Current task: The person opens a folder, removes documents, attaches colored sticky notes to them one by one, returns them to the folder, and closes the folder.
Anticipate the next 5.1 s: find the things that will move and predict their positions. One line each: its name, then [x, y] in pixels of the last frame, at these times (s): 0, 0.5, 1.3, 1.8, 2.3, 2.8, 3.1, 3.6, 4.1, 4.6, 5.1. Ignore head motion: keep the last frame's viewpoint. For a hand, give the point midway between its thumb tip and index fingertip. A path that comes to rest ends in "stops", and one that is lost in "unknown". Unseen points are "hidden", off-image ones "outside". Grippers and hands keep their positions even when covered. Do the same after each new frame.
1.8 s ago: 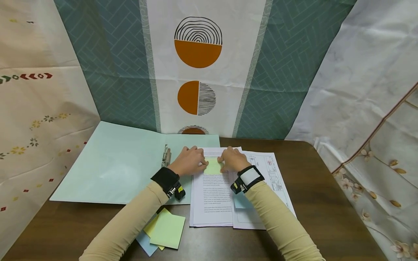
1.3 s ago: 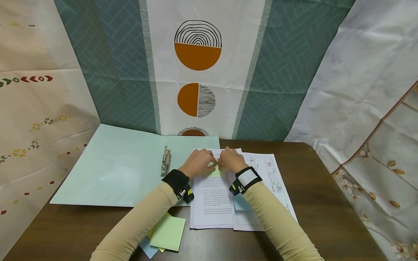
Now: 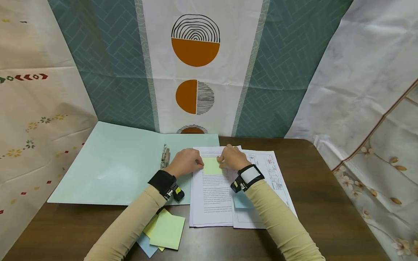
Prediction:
technical drawing sheet with blue and yellow sticky notes: [267, 180] [267, 180] [267, 180] [267, 180] [267, 180] [263, 187] [263, 186] [266, 182] [271, 171] [253, 166] [230, 163]
left hand: [202, 167] [196, 167] [195, 161] [195, 162] [196, 163] [196, 163] [196, 163] [197, 163] [197, 162] [193, 162] [187, 162]
right hand: [217, 163] [216, 163] [226, 155] [256, 151] [280, 159] [276, 176] [276, 177] [277, 174] [282, 163] [265, 157] [244, 152]

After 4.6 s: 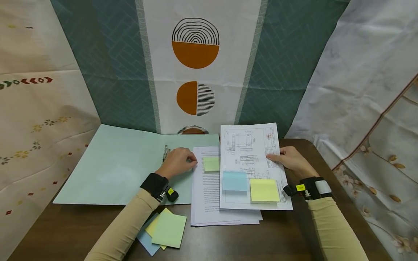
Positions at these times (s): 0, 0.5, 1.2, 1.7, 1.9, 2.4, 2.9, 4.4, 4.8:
technical drawing sheet with blue and yellow sticky notes: [252, 165] [231, 162] [222, 177] [221, 179] [221, 180] [222, 180] [222, 180] [235, 156] [239, 148]
stack of white printed documents: [212, 187] [212, 187] [212, 187] [212, 187] [212, 187] [212, 187] [212, 187] [234, 161] [238, 152]
left hand: [194, 162] [188, 162] [190, 166] [191, 169] stops
right hand: [265, 156] [244, 152] [236, 168] [234, 171] [235, 170] [261, 161] [256, 165] [250, 149] [255, 141]

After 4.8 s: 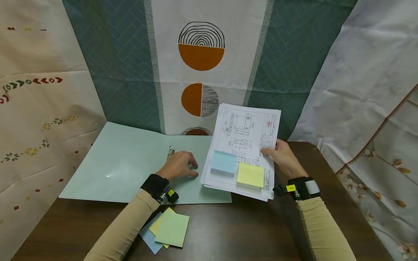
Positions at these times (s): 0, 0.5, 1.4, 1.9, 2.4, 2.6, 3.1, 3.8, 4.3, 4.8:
technical drawing sheet with blue and yellow sticky notes: [243, 149] [242, 149] [245, 150] [245, 151] [246, 152] [248, 152] [249, 154] [239, 164] [233, 172] [236, 173]
stack of white printed documents: [243, 152] [242, 151] [245, 152] [245, 153] [246, 154] [248, 154] [249, 156] [239, 167] [233, 175] [236, 176]
mint green folder with metal clip: [160, 166] [160, 166] [163, 167] [165, 167] [177, 168] [184, 170] [199, 173] stops
left hand: [194, 172] [185, 157] [149, 166] [153, 170] [165, 171] [172, 172] [186, 176] stops
right hand: [259, 143] [259, 145] [261, 145] [262, 146] [263, 147] [264, 147] [266, 149] [255, 157] [247, 166] [253, 164]

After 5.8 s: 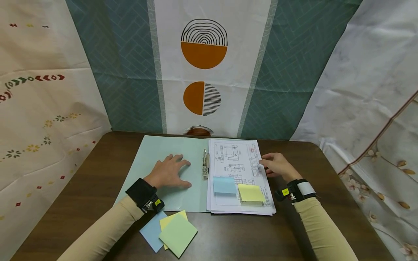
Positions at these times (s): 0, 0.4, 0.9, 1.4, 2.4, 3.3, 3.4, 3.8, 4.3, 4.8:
right hand: [260, 160] [255, 161] [265, 163] [266, 170] [263, 181] [256, 202] [257, 201] [256, 202] [255, 201] [256, 197]

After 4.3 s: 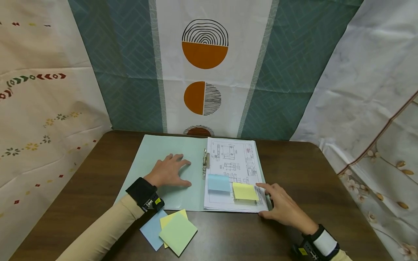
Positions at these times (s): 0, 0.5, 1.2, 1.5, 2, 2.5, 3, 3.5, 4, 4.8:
right hand: [255, 201] [256, 196] [256, 198] [255, 199] [258, 203] [266, 175] [271, 150] [259, 151] [249, 160] [258, 167]

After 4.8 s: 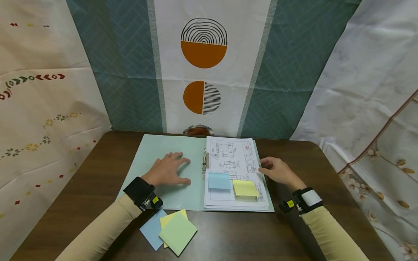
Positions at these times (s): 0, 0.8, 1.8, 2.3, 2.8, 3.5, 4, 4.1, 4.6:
left hand: [187, 171] [181, 170] [206, 200] [205, 207] [204, 209] stops
right hand: [258, 166] [240, 154] [208, 151] [202, 151] stops

